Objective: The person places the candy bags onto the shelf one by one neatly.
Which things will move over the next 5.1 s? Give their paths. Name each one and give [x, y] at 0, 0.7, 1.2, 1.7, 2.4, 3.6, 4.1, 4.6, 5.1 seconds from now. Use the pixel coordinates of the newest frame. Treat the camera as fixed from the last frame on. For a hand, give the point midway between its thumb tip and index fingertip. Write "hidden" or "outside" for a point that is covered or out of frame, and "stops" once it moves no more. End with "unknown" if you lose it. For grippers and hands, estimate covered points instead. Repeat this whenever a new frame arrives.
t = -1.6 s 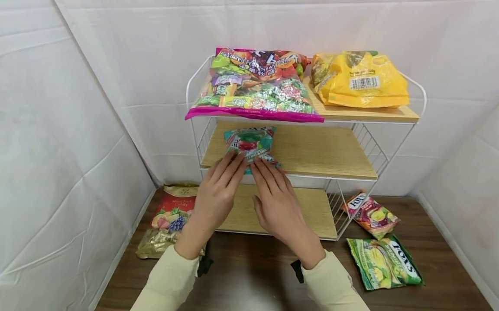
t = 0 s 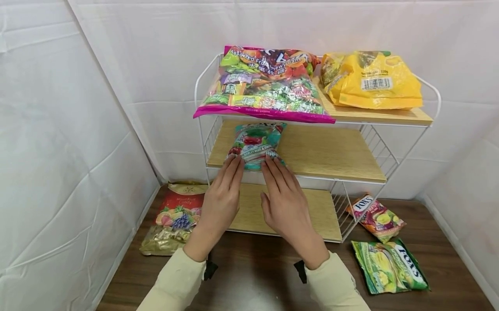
gold and red mixed fruit candy bag: [178, 217] [178, 217] [178, 217] [178, 217] [178, 217] [180, 219] [180, 219] [183, 221] [186, 226]
left hand: [242, 169] [244, 168] [247, 167] [247, 170] [246, 183] [184, 227] [176, 226] [178, 231] [185, 243]
right hand: [265, 177] [264, 175] [264, 174] [262, 176] [258, 188] [206, 243] [208, 248] [210, 250] [219, 247]

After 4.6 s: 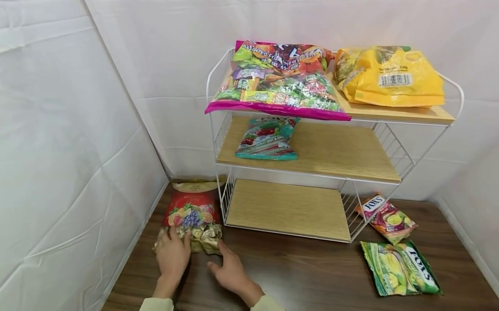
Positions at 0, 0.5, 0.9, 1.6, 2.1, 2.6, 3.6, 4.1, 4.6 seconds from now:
gold and red mixed fruit candy bag: [191, 217] [194, 221] [193, 229] [199, 239] [207, 248] [208, 252] [209, 252] [215, 256] [222, 262]
left hand: [186, 227] [193, 238] [195, 243] [211, 264] [223, 272] [199, 264] [190, 261] [199, 270] unknown
right hand: [217, 246] [226, 243] [233, 241] [245, 241] [254, 240] [244, 232] [225, 226] [226, 228] [226, 239]

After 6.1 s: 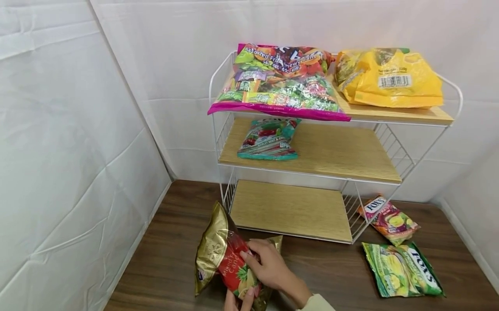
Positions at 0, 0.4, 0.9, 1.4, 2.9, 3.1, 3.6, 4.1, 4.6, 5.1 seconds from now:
gold and red mixed fruit candy bag: [237, 266] [243, 263] [252, 254] [267, 245] [309, 217] [313, 214] [321, 206] [335, 197] [346, 187] [352, 181]
left hand: [250, 272] [254, 273] [260, 265] [270, 258] [303, 223] [306, 219] [311, 218] [321, 209] [333, 195] [334, 185]
right hand: [242, 250] [250, 246] [262, 241] [282, 239] [320, 227] [322, 223] [328, 214] [340, 211] [355, 209] [368, 192]

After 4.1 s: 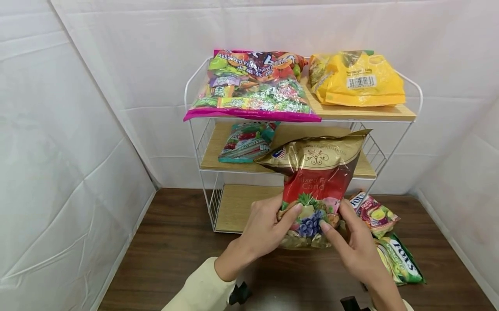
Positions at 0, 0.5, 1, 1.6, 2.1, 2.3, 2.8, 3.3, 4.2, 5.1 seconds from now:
gold and red mixed fruit candy bag: [313, 195] [323, 185] [328, 179] [327, 173] [326, 173] [327, 173] [328, 170] [330, 164] [334, 157] [329, 150]
left hand: [301, 207] [311, 193] [311, 183] [310, 171] [311, 167] [315, 166] [315, 160] [319, 148] [323, 179] [318, 167]
right hand: [319, 208] [333, 205] [344, 188] [347, 169] [351, 169] [341, 188] [337, 203] [352, 191] [357, 181] [354, 169]

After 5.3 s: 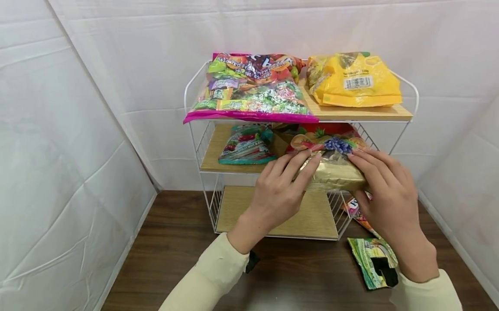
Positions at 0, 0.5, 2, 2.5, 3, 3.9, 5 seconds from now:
left hand: [316, 165] [315, 154] [305, 145] [309, 164] [305, 181] [303, 189] [303, 171]
right hand: [349, 168] [349, 164] [343, 157] [348, 170] [342, 185] [351, 199] [353, 181]

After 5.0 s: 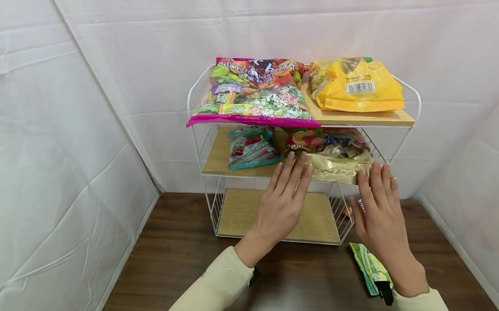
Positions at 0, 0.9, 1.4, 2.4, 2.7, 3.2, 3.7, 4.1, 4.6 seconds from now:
left hand: [305, 175] [298, 173] [296, 171] [296, 180] [299, 182] [308, 205] [322, 226] [333, 236] [344, 249]
right hand: [355, 185] [346, 183] [346, 179] [345, 187] [357, 193] [368, 215] [372, 242] [374, 256] [378, 267]

